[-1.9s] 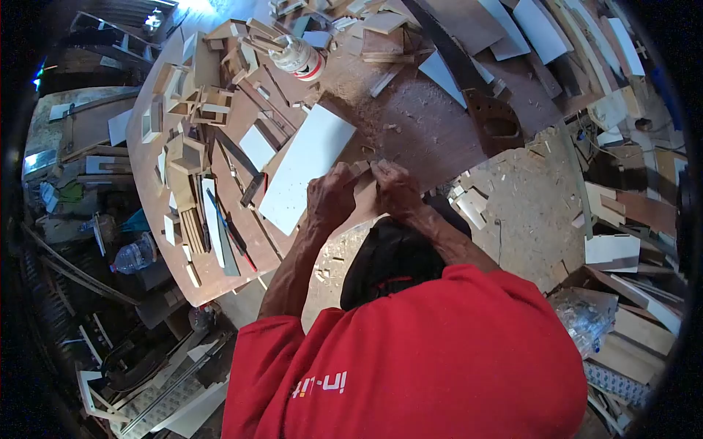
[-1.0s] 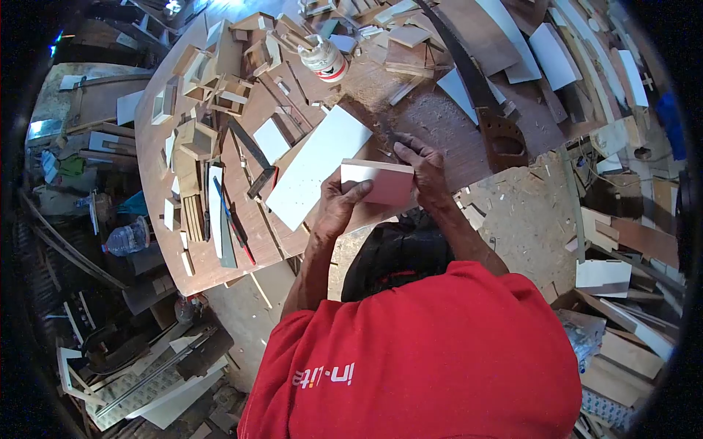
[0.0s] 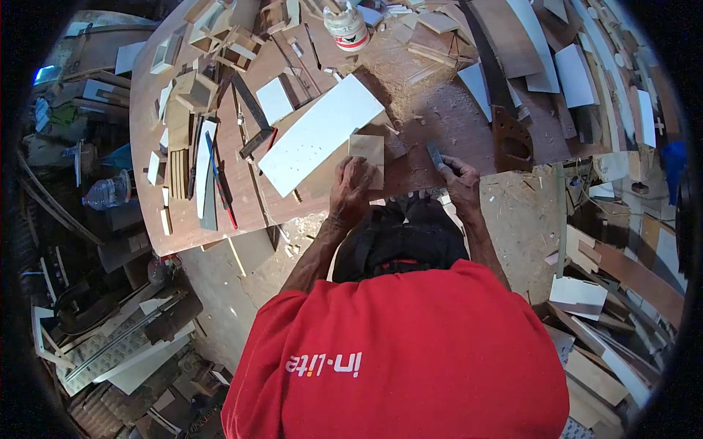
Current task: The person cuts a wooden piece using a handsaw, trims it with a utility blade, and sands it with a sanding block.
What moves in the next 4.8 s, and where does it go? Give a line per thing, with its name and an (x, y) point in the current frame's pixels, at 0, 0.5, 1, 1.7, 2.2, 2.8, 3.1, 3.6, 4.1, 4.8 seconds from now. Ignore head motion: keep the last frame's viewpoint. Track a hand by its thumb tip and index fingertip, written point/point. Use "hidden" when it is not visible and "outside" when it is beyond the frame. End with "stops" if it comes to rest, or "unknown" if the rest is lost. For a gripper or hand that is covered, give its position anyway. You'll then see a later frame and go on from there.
small plywood block: (366, 160) (376, 161) (377, 157) (384, 148) (381, 143) (382, 143) (381, 143) (381, 142) (385, 155) (404, 159)
utility blade: (436, 157) (428, 142) (436, 150) (417, 149) (398, 145) (395, 142) (394, 139) (392, 143) (428, 133) (429, 127)
left hand: (373, 189)/(374, 167) (371, 170)/(375, 150) (383, 171)/(369, 132) (377, 159)/(376, 144) (371, 146)/(367, 139) (372, 145)/(369, 137) (369, 146)/(368, 137) (368, 147)/(369, 138) (367, 152)/(367, 145) (417, 193)/(416, 147)
right hand: (441, 166)/(438, 158) (436, 155)/(433, 147) (443, 160)/(439, 153) (426, 162)/(424, 151) (396, 168)/(399, 150) (394, 165)/(401, 162) (391, 158)/(395, 153) (393, 168)/(394, 157) (427, 148)/(423, 147) (431, 139)/(423, 134)

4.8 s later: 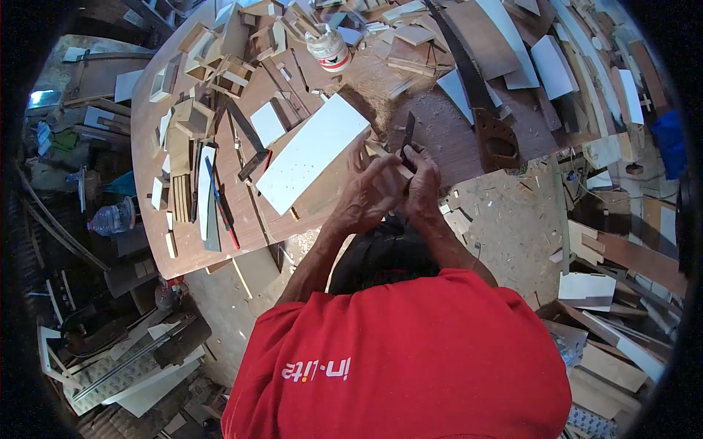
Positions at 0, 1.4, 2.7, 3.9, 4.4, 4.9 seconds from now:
small plywood block: (388, 168) (369, 166) (368, 165) (376, 153) (397, 159) (398, 156)
utility blade: (409, 135) (406, 154) (401, 148) (396, 123) (407, 138) (407, 138)
left hand: (403, 199)/(397, 155) (363, 170)/(357, 169) (361, 170)/(356, 167) (382, 164)/(376, 149) (408, 180)/(392, 139) (397, 159)/(390, 131)
right hand: (411, 146)/(403, 143) (384, 188)/(387, 179) (380, 183)/(383, 173) (402, 138)/(400, 131) (412, 132)/(403, 130) (477, 147)/(489, 137)

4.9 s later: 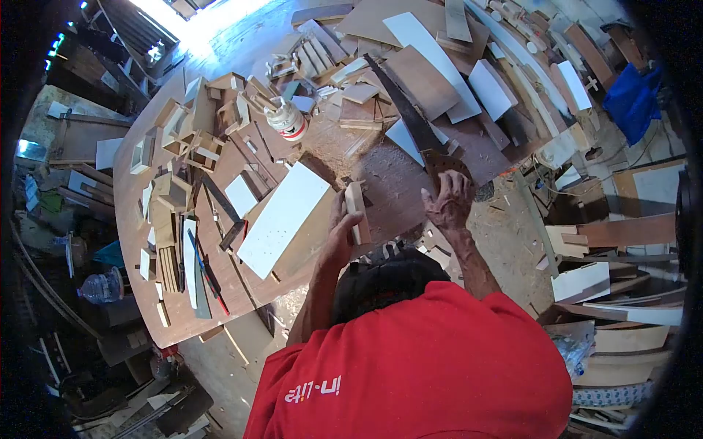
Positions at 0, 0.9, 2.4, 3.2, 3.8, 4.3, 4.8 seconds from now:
small plywood block: (357, 211) (348, 212) (338, 177) (326, 186) (331, 182) (317, 196) (298, 205)
handsaw with wooden handle: (422, 134) (442, 111) stops
wooden sanding block: hidden (416, 126) (364, 127) (380, 170) stops
square white laminated panel: (405, 139) (405, 139) (405, 139) (410, 132) (388, 141) (344, 179) (328, 219)
left hand: (356, 213)/(347, 190) (337, 206)/(352, 203) (327, 162)/(330, 157) (317, 176)/(328, 170) (315, 177)/(336, 170) (322, 190)/(321, 184) (303, 214)/(301, 206)
right hand: (427, 187)/(437, 174) (442, 149)/(455, 138) (366, 126)/(368, 116) (413, 144)/(424, 118) (395, 130)/(406, 130) (348, 170)/(361, 165) (323, 201)/(326, 190)

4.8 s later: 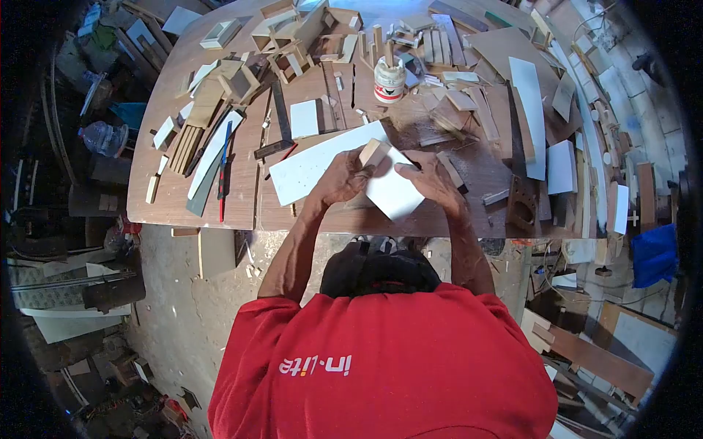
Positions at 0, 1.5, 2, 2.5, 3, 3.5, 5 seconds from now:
small plywood block: (373, 156) (342, 167) (345, 172) (341, 187) (339, 193) (344, 174) (337, 151)
square white laminated panel: (394, 184) (355, 196) (364, 198) (376, 200) (369, 192) (345, 172) (346, 163)
left hand: (375, 167)/(374, 159) (335, 180)/(344, 163) (349, 184)/(354, 173) (346, 167)/(348, 154) (350, 170)/(357, 171) (343, 145)/(348, 148) (344, 156)/(339, 151)
right hand: (399, 167)/(402, 160) (367, 181)/(377, 173) (372, 190)/(380, 174) (379, 184)/(381, 173) (374, 184)/(378, 168) (334, 203)/(350, 130) (341, 188)/(347, 138)

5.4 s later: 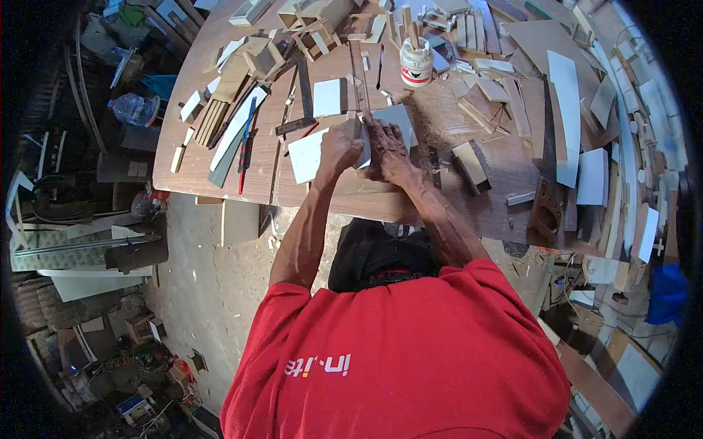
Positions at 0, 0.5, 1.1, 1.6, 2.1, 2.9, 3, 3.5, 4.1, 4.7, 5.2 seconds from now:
small plywood block: (357, 134) (351, 132) (351, 132) (322, 146) stops
wooden sanding block: (472, 167) (472, 167) (472, 167) (472, 167) (470, 163) (403, 127) (399, 115) (403, 124) (412, 134) (401, 126) (402, 136)
square white laminated panel: (367, 146) (368, 143) (373, 152) (385, 144) (401, 142) (381, 146) stops
left hand: (360, 139)/(353, 130) (358, 142)/(355, 135) (357, 139)/(355, 131) (332, 147)/(312, 141) (410, 171)/(396, 122) (391, 176)/(370, 123) (389, 172)/(366, 121) (388, 171)/(367, 122) (391, 172)/(370, 126) (393, 177)/(369, 123) (385, 172)/(370, 122)
right hand: (362, 171)/(370, 113) (366, 169)/(374, 115) (379, 174)/(378, 130) (379, 157)/(401, 121) (484, 123)/(495, 113) (396, 151)/(393, 125) (396, 132)/(392, 107) (394, 134)/(396, 115) (403, 153)/(407, 130) (395, 140)/(397, 116) (395, 148)/(398, 126)

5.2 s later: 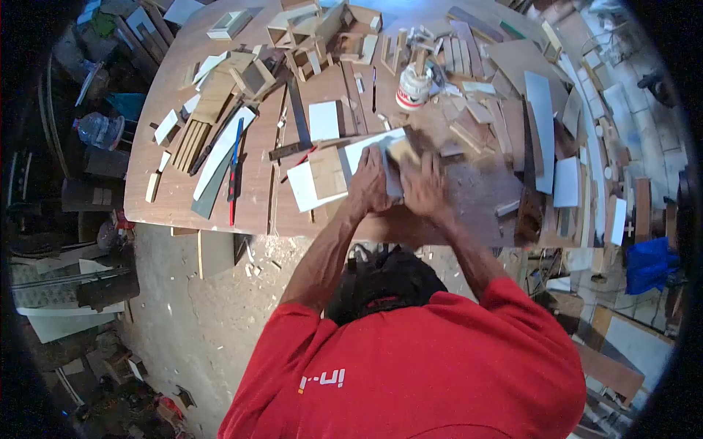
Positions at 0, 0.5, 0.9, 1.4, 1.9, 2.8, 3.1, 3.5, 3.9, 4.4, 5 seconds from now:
wooden sanding block: (406, 160) (432, 159) (416, 177) (410, 139) (407, 141) (422, 161) (418, 165) (402, 137) (400, 160) (389, 136) (426, 135)
square white laminated panel: (388, 171) (396, 162) (386, 166) (389, 164) (387, 165) (390, 159) (388, 165) (382, 165) (383, 166) (373, 166) (391, 165)
right hand: (404, 174)/(405, 152) (431, 161)/(438, 141) (412, 193)/(416, 170) (407, 161)/(407, 140) (402, 158)/(402, 136) (422, 168)/(429, 149) (413, 181)/(418, 160) (397, 155)/(398, 136) (396, 173)/(397, 152) (386, 149)/(379, 130) (420, 143)/(423, 126)

